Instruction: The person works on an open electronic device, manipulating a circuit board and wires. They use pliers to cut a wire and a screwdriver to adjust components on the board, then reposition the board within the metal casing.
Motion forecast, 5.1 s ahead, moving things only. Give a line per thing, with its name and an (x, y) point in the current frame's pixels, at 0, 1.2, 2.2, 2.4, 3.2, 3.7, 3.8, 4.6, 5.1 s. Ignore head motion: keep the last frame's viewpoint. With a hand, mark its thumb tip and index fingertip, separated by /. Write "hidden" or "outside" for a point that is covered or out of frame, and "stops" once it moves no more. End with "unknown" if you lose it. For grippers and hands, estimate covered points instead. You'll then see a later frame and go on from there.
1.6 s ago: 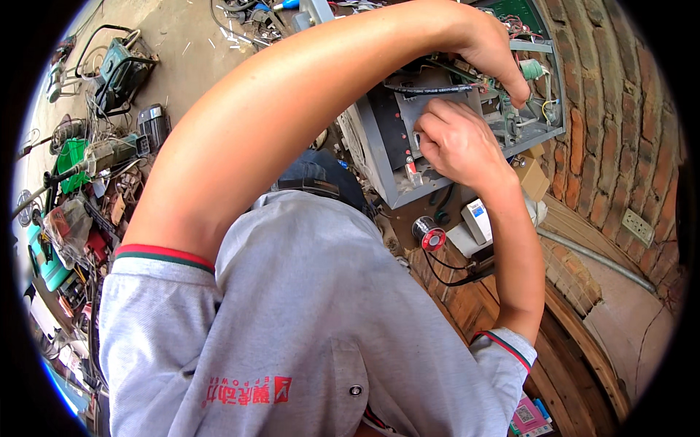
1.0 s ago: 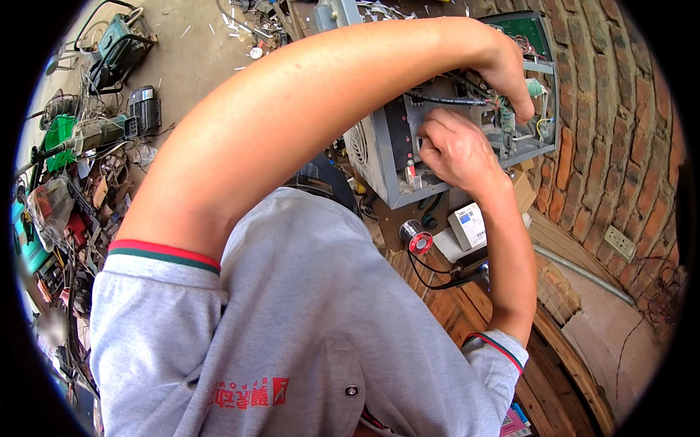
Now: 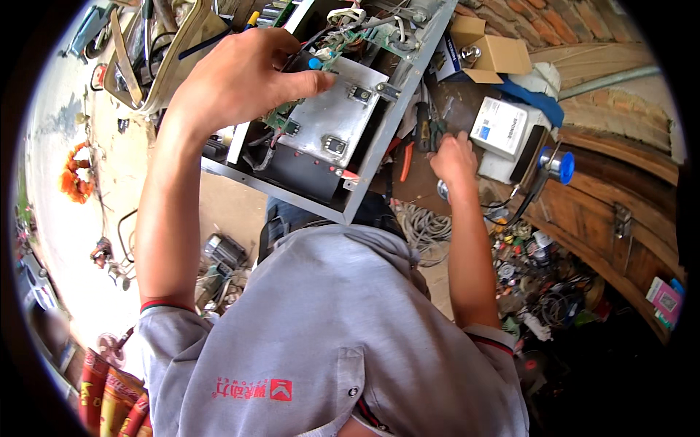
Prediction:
green circuit board: (301, 85) (295, 65) (278, 66) (276, 67) (287, 73) (287, 73) (287, 74) (292, 74) (293, 72)
green-handled needle-nose pliers: (435, 123) (295, 215) (290, 208) stops
left hand: (322, 85)/(284, 53) (300, 71)/(303, 47) (277, 67)/(287, 42) (273, 59)/(281, 33) (291, 80)/(292, 45) (291, 82)/(291, 46) (292, 82)/(292, 46) (297, 86)/(295, 48) (298, 87)/(297, 48)
right hand: (433, 152)/(445, 142) (282, 262)/(274, 238) (279, 251)/(272, 230) (278, 250)/(273, 231) (276, 253)/(274, 237) (275, 253)/(275, 240) (275, 253)/(274, 240) (281, 248)/(269, 232) (276, 250)/(271, 233)

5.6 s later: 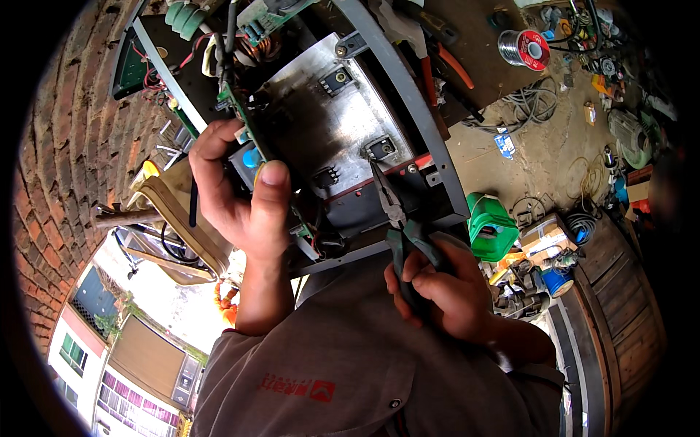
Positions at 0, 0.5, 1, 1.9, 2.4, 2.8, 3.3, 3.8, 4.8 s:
green circuit board: (259, 151) (259, 149) (260, 149) (256, 141) (256, 136) (265, 135) hidden hidden hidden
green-handled needle-nose pliers: (400, 227) (401, 227) (403, 228) (400, 223) (398, 229) (418, 235) (399, 242) (403, 238) (398, 234)
left hand: (276, 165)/(234, 125) (276, 163)/(235, 126) (279, 167)/(235, 126) (272, 153)/(235, 122) (271, 148)/(232, 122) (284, 150)/(233, 120) (303, 170)/(335, 149) (349, 152)/(348, 146) (325, 146)/(341, 134)
right hand: (416, 278)/(404, 273) (419, 282)/(407, 275) (420, 285)/(409, 277) (419, 275)/(399, 269) (413, 287)/(398, 281) (436, 290)/(416, 288) (414, 295)/(397, 290) (414, 293)/(400, 286) (408, 290)/(395, 283)

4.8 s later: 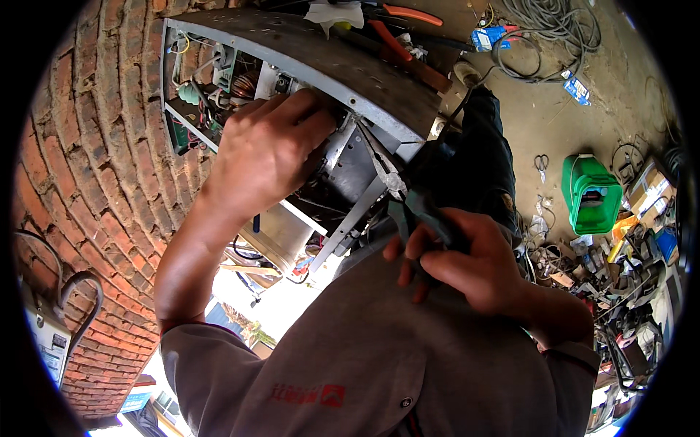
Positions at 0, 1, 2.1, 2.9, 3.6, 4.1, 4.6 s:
green circuit board: hidden (289, 130) (250, 184) (248, 187) (252, 176) (292, 130) (309, 122)
green-handled needle-nose pliers: (401, 198) (340, 79) (393, 22) outside stops
left hand: (317, 138)/(319, 123) (275, 173)/(250, 159) (227, 215)/(243, 169) (225, 231)/(241, 178) (258, 208)/(251, 165) (334, 145)/(271, 129) (335, 181)/(278, 148)
right hand: (427, 260)/(410, 253) (531, 160)/(520, 157) (459, 37)/(452, 12) (463, 32)/(456, 10) (458, 24)/(452, 3) (376, 121)/(325, 84) (389, 118)/(337, 94)

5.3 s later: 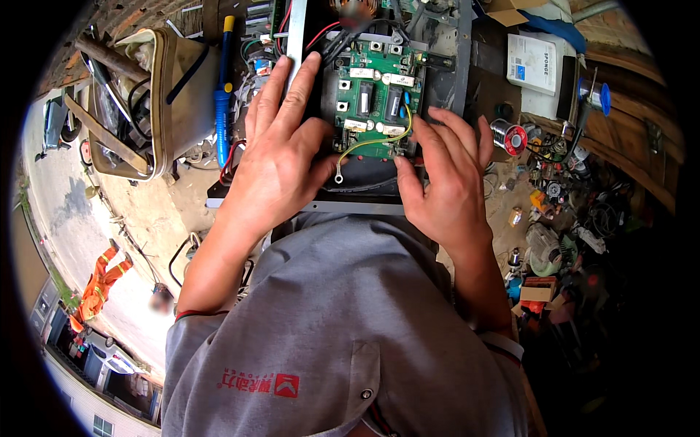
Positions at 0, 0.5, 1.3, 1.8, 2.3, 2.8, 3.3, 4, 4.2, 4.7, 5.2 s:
green circuit board: (375, 102) (361, 107) (313, 86) (305, 91) (312, 87) (311, 87) (305, 84) (317, 83) (316, 78) (314, 77) (300, 83)
curved metal tweezers: hidden hidden hidden hidden hidden (452, 118) (505, 182) (399, 144) (384, 155) (374, 178) (371, 193)
left hand: (326, 158)/(322, 130) (323, 170)/(313, 142) (287, 145)/(278, 105) (265, 146)/(269, 108) (270, 137)/(279, 102) (261, 129)/(281, 101) (227, 123)/(291, 95) (237, 136)/(297, 99) (239, 142)/(295, 98) (243, 146)/(293, 95) (264, 177)/(291, 89)
right hand: (403, 160)/(415, 121) (380, 183)/(409, 131) (433, 192)/(442, 171) (421, 152)/(424, 147) (435, 113)/(433, 112) (457, 127)/(457, 133) (489, 189)/(495, 171) (345, 153)/(354, 130) (329, 155)/(342, 129) (316, 169)/(330, 147) (313, 181)/(332, 173)

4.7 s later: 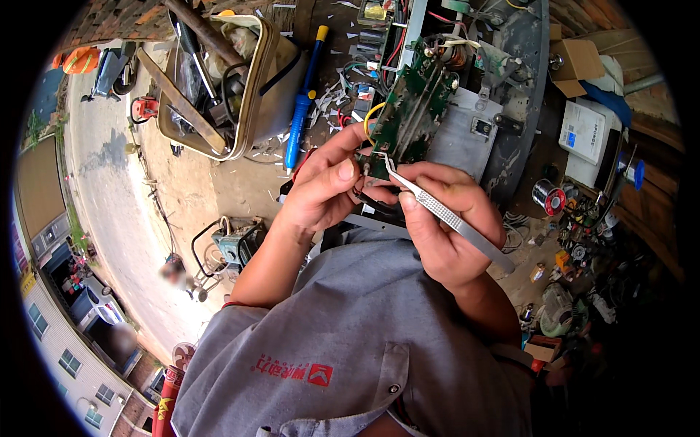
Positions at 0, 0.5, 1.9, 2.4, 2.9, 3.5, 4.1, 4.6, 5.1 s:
green circuit board: (409, 115) (400, 119) (416, 129) (421, 130) (416, 127) (406, 113) (396, 110) (455, 158) (458, 163)
curved metal tweezers: (446, 215) (439, 226) (442, 215) (447, 216) (445, 210) (458, 221) (431, 185) (513, 196) (504, 208)
left hand: (342, 160)/(381, 123) (358, 193)/(385, 119) (402, 220)/(387, 122) (411, 219)/(392, 124) (405, 214)/(389, 124) (348, 149)/(378, 116) (329, 137)/(380, 117) (431, 244)/(433, 170) (427, 223)/(427, 189)
right hand: (400, 196)/(417, 182) (393, 206)/(412, 202) (444, 236)/(442, 208) (446, 237)/(442, 208) (447, 236)/(439, 205) (453, 236)/(457, 206) (438, 199)/(448, 176) (483, 217)/(479, 186) (481, 224)/(478, 199)

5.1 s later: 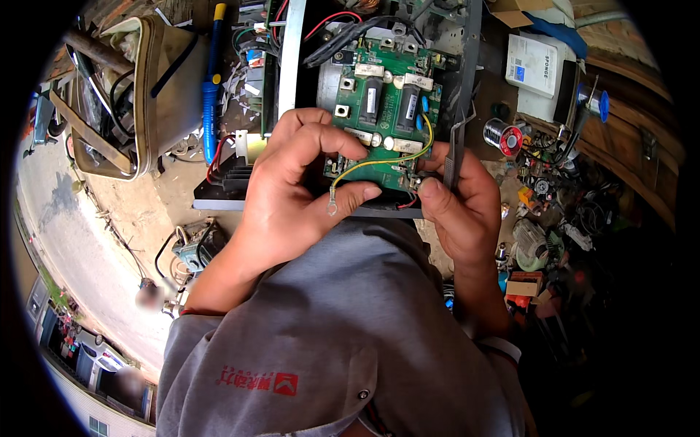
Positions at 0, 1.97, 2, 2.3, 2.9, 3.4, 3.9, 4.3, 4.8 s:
green circuit board: (385, 115) (389, 116) (390, 117) (386, 114) (385, 110) (381, 108) (379, 97) (376, 102) (375, 106)
curved metal tweezers: (453, 158) (433, 177) (433, 177) (427, 171) (420, 165) (412, 163) (411, 157) (444, 209) (466, 214)
left hand: (362, 192)/(352, 153) (360, 183)/(368, 146) (361, 182)/(369, 144) (361, 171)/(371, 128) (357, 164)/(368, 123) (355, 162)/(366, 118) (353, 151)/(353, 111) (347, 152)/(347, 106) (338, 168)/(331, 119)
right hand: (427, 183)/(418, 153) (464, 201)/(472, 187) (463, 201)/(473, 190) (458, 193)/(472, 191) (450, 188)/(455, 184) (440, 195)/(451, 195) (462, 207)/(464, 200) (485, 242)/(488, 212) (479, 235)/(488, 210)

